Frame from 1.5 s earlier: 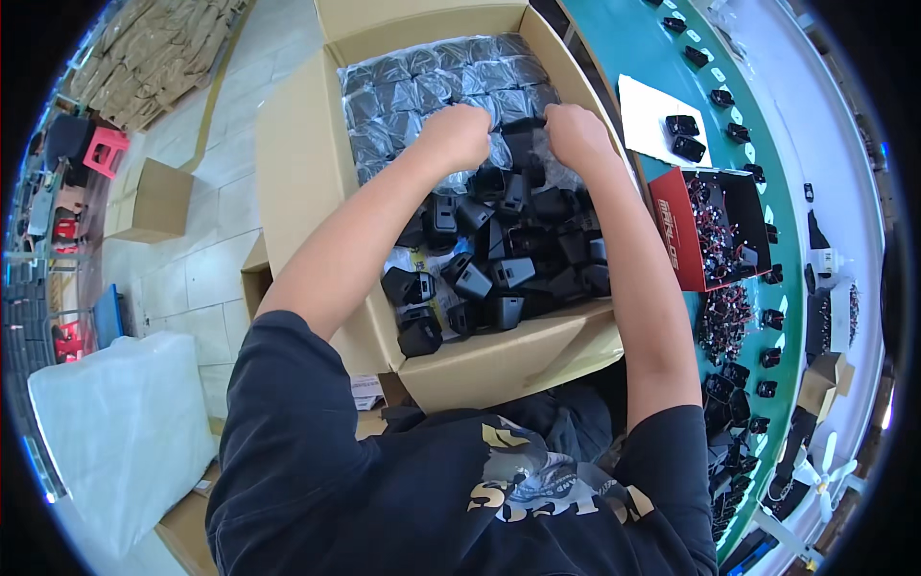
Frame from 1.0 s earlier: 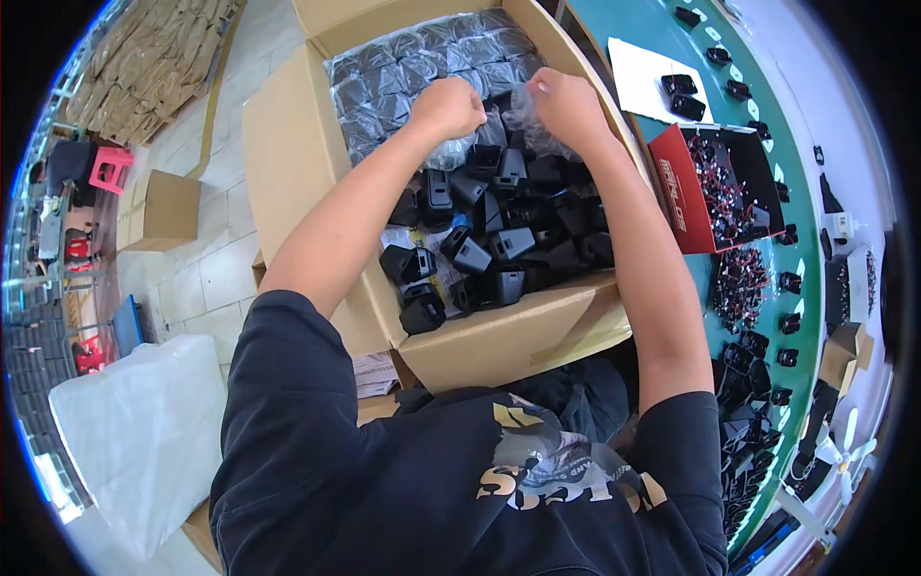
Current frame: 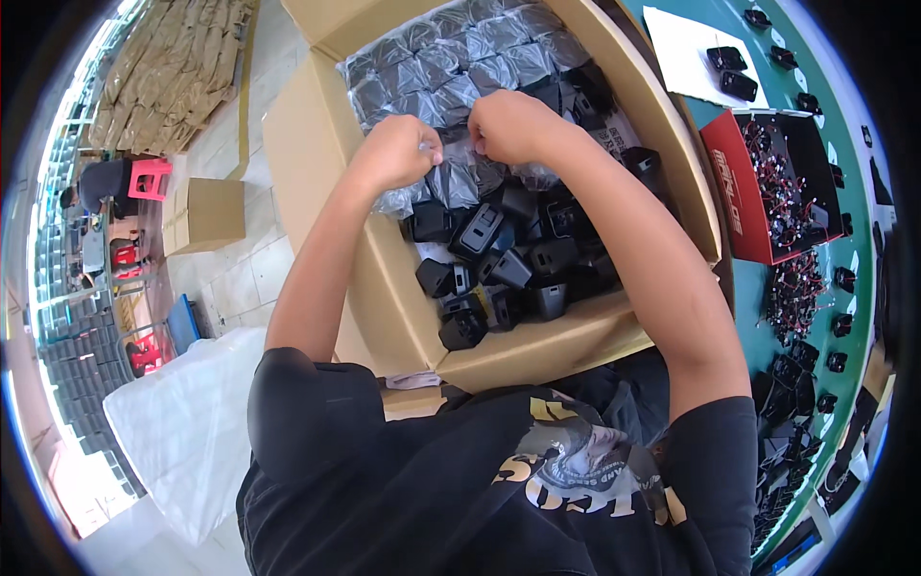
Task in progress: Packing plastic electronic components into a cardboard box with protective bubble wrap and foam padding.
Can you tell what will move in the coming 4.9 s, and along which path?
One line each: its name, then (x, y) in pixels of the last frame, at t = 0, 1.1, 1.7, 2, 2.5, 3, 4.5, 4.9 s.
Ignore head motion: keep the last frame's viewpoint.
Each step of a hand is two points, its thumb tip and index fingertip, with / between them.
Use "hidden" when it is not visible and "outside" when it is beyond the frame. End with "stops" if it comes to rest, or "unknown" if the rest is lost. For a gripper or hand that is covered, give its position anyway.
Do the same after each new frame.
bunch of clear plastic bags: (399, 196) (422, 168) (377, 150) (381, 154) (395, 143) (409, 120) (509, 94) (482, 72)
bunch of clear plastic bags: (530, 171) (488, 139) (470, 128) (493, 146) (471, 152) (542, 89) (600, 101) (589, 102)
left hand: (424, 162)/(422, 158) (420, 146)/(416, 145) (384, 116)/(374, 113) (378, 128)/(373, 124) (390, 91)/(385, 99) (394, 98)/(392, 94) (514, 56)/(514, 46) (490, 40)/(487, 30)
right hand: (491, 146)/(490, 142) (461, 98)/(461, 96) (461, 88)/(461, 83) (450, 106)/(445, 97) (441, 115)/(441, 111) (525, 50)/(525, 45) (569, 54)/(572, 45) (571, 58)/(574, 58)

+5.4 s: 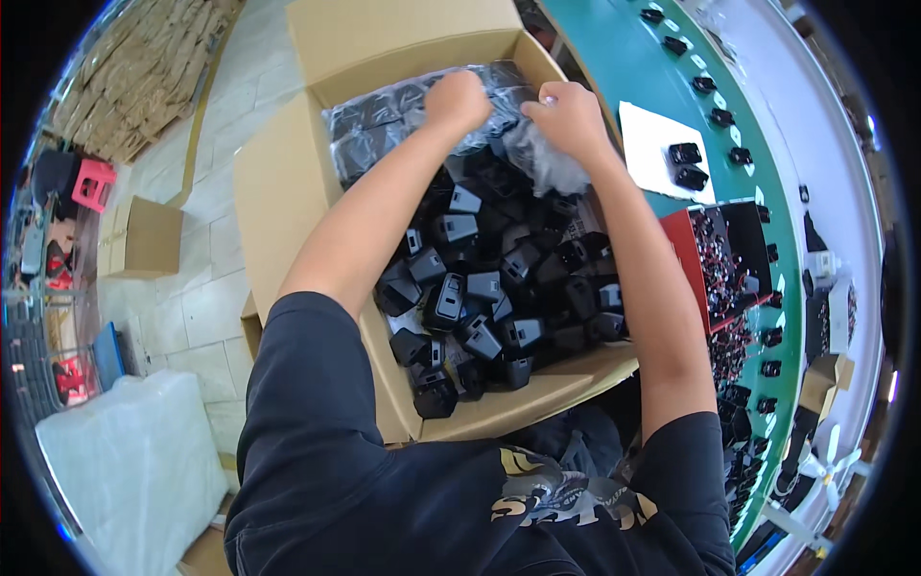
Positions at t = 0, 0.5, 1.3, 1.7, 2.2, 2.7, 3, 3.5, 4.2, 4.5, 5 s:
bunch of clear plastic bags: (479, 130) (483, 119) (422, 146) (413, 142) (404, 151) (380, 90) (347, 157) (346, 173) (362, 150) (357, 150) (358, 138)
bunch of clear plastic bags: (548, 158) (551, 143) (501, 157) (495, 162) (487, 169) (445, 191) (414, 189) (411, 182) (424, 133) (423, 141) (440, 138)
left hand: (480, 104)/(471, 104) (485, 77)/(482, 72) (414, 116)/(408, 112) (414, 127)/(411, 120) (420, 129)/(411, 120) (374, 61)/(374, 54) (352, 115)/(360, 111) (337, 139)/(332, 138) (353, 118)/(347, 119) (345, 119)/(337, 122) (342, 106)/(338, 111)
right hand: (545, 118)/(542, 114) (528, 102)/(521, 97) (468, 114)/(460, 105) (471, 119)/(472, 115) (462, 124)/(467, 116) (414, 147)/(406, 142) (392, 147)/(393, 144) (399, 138)/(395, 136) (411, 94)/(405, 93) (412, 108)/(413, 109) (430, 93)/(426, 95)

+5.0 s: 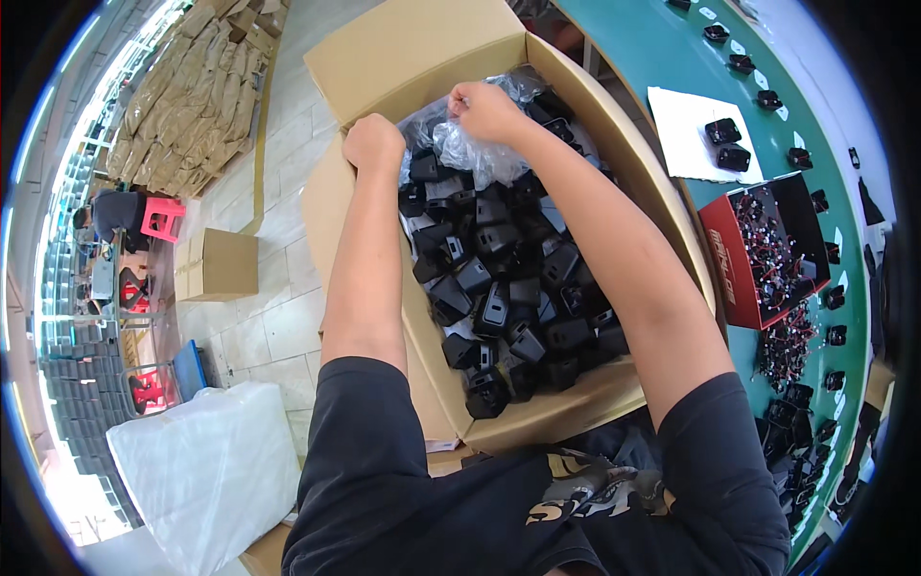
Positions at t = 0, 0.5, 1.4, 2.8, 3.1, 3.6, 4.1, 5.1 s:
bunch of clear plastic bags: (404, 163) (414, 161) (387, 140) (411, 161) (413, 156) (422, 123) (456, 154) (441, 110)
bunch of clear plastic bags: (478, 153) (478, 160) (531, 126) (498, 142) (511, 163) (560, 117) (556, 123) (568, 120)
left hand: (382, 135)/(381, 140) (400, 125)/(405, 123) (430, 115)/(428, 119) (415, 124)/(412, 125) (427, 111)/(418, 111) (394, 101)/(405, 91) (451, 116)/(465, 113) (413, 72)/(405, 85)
right hand: (460, 112)/(457, 114) (453, 123)/(447, 111) (506, 74)/(507, 72) (470, 121)/(466, 117) (476, 118)/(468, 118) (534, 73)/(535, 74) (520, 98)/(513, 95) (536, 82)/(539, 80)

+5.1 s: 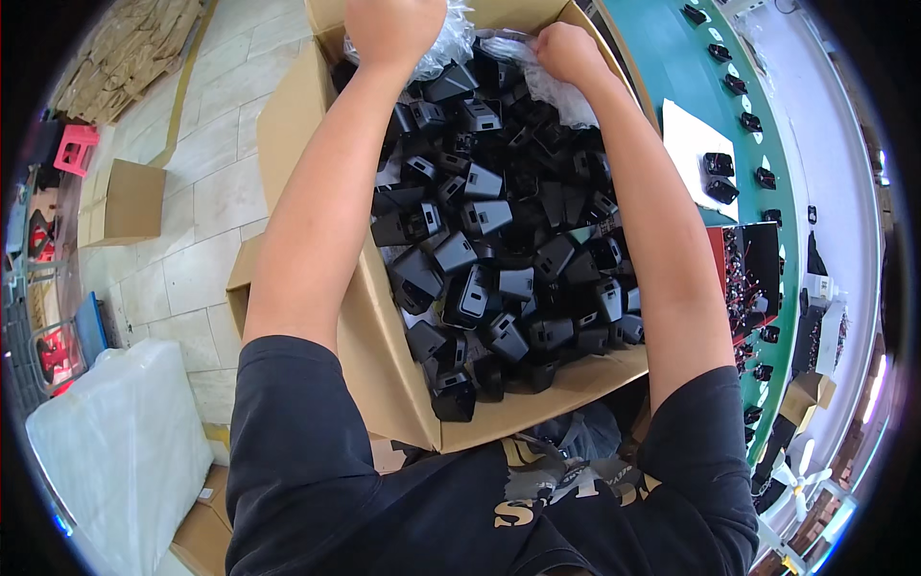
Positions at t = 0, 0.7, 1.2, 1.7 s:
bunch of clear plastic bags: (439, 43) (434, 46) (574, 477) (487, 506)
bunch of clear plastic bags: (561, 94) (708, 271) (598, 517) (482, 528)
left hand: outside/(406, 3) (399, 2)/outside (639, 444)/(637, 439) (501, 514)/(512, 508)
right hand: (543, 46)/(543, 45) (749, 221)/(750, 194) (612, 535)/(616, 530) (482, 532)/(487, 531)

